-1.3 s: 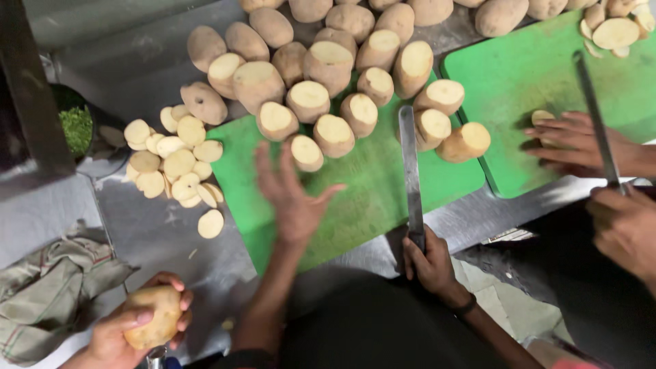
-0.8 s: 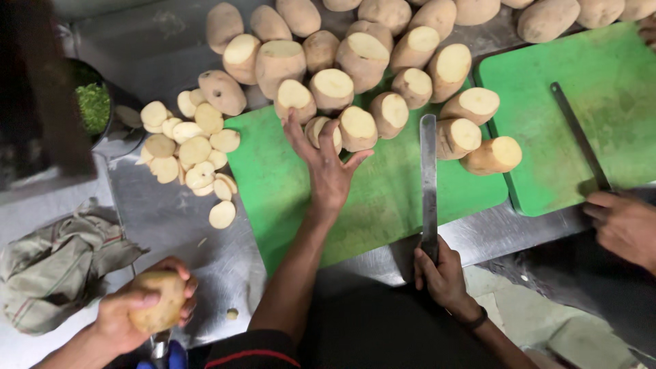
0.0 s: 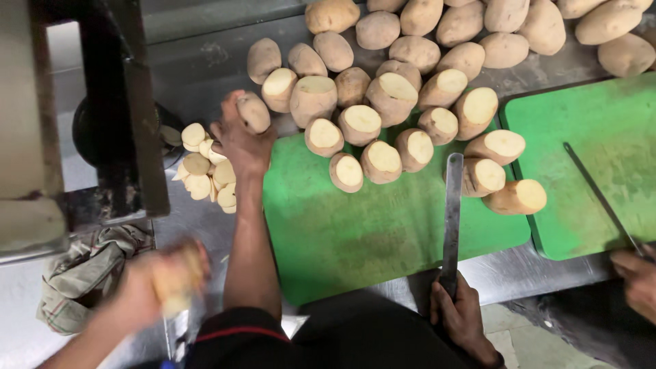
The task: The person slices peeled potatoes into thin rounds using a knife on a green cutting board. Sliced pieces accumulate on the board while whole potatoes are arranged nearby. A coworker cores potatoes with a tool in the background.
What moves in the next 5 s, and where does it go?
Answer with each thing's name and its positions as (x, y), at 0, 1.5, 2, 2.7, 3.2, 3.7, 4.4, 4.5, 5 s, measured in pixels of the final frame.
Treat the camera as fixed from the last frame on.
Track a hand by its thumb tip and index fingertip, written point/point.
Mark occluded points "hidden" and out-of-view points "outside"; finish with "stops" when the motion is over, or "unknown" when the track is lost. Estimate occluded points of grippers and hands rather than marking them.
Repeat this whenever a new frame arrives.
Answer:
long knife with black handle: (452, 231) (394, 245) (377, 248) (374, 247) (373, 245) (373, 243) (370, 247) stops
small pale brown potato: (252, 113) (327, 251) (340, 251) (342, 254) (333, 259) (332, 254) stops
left hand: (276, 131)/(241, 93) (339, 264)/(320, 228) (354, 266)/(334, 228) (356, 274)/(344, 234) (328, 247)/(320, 229) (336, 266)/(317, 244) (349, 264)/(337, 230) (340, 250)/(334, 227) (350, 266)/(338, 230)
right hand: (436, 282)/(435, 286) (408, 307)/(416, 306) (400, 304)/(415, 298) (397, 301)/(412, 293) (395, 300)/(411, 294) (397, 300)/(413, 294) (394, 301)/(409, 294) stops

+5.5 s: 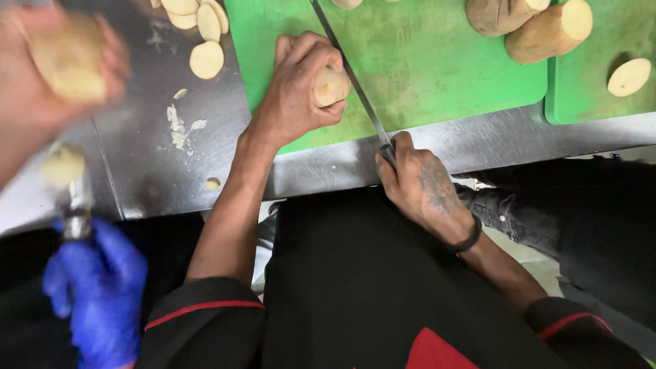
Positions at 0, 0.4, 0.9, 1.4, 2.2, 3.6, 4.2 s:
long knife with black handle: (359, 90) (355, 89) (347, 73) (359, 101) (356, 95) (366, 125) (404, 90)
small pale brown potato: (327, 84) (327, 84) (328, 81) (321, 92) (324, 98) (305, 106) (306, 80)
left hand: (339, 105)/(337, 69) (340, 104)/(336, 69) (339, 100)/(334, 65) (329, 112)/(318, 67) (338, 129)/(327, 83) (321, 136)/(296, 82) (319, 113)/(276, 56)
right hand: (380, 159)/(399, 152) (376, 158)/(394, 155) (360, 134)/(376, 131) (375, 167)/(382, 160) (375, 165)/(393, 159) (379, 176)/(384, 183) (412, 161)/(414, 168)

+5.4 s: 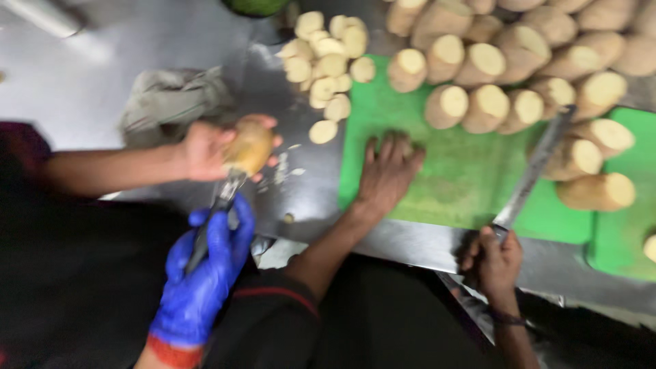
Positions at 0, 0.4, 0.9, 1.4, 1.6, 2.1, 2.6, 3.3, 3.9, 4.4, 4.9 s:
long knife with black handle: (523, 190) (526, 189) (525, 191) (537, 191) (531, 199) (531, 189) (501, 199) (428, 186) (431, 194) (429, 181) (427, 176)
large golden potato: hidden hidden outside outside outside outside (401, 171) (402, 178) (410, 175) stops
left hand: (412, 164)/(414, 146) (365, 97)/(363, 82) (397, 30)/(389, 9) outside outside outside (411, 190)/(409, 146) (397, 204)/(414, 159) (406, 192)/(419, 162) stops
right hand: (487, 229)/(484, 239) (490, 230)/(488, 239) (485, 234)/(480, 240) (496, 230)/(488, 229) (491, 235)/(483, 232) (488, 227)/(479, 230) (466, 238)/(466, 246) (428, 242)/(444, 244) (428, 234)/(445, 235) (429, 232)/(446, 234) (423, 224)/(439, 222)

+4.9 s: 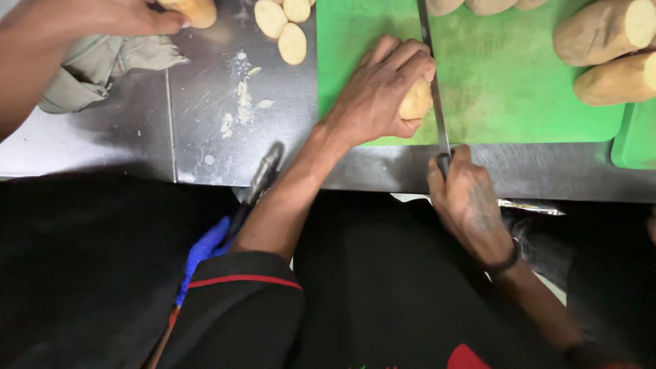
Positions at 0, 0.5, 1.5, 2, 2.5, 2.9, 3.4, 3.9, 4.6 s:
long knife with black handle: (437, 97) (432, 125) (431, 117) (434, 112) (436, 98) (429, 94) (429, 107) (487, 124) (468, 120)
large golden potato: (413, 98) (417, 100) (396, 117) (403, 113) (411, 103) (407, 102) (411, 105) (384, 111) (392, 103)
left hand: (411, 117)/(424, 76) (412, 123)/(423, 75) (390, 135)/(382, 68) (405, 152)/(362, 88) (402, 130)/(425, 82) (397, 129)/(420, 80) (399, 140)/(416, 72) (395, 144)/(369, 79) (390, 120)/(389, 64)
right hand: (431, 163)/(451, 158) (421, 178)/(439, 181) (431, 183)/(442, 187) (434, 180)/(448, 182) (439, 177)/(458, 177) (429, 165)/(448, 167) (428, 185)/(439, 186) (473, 194)/(471, 200) (469, 192)/(474, 191)

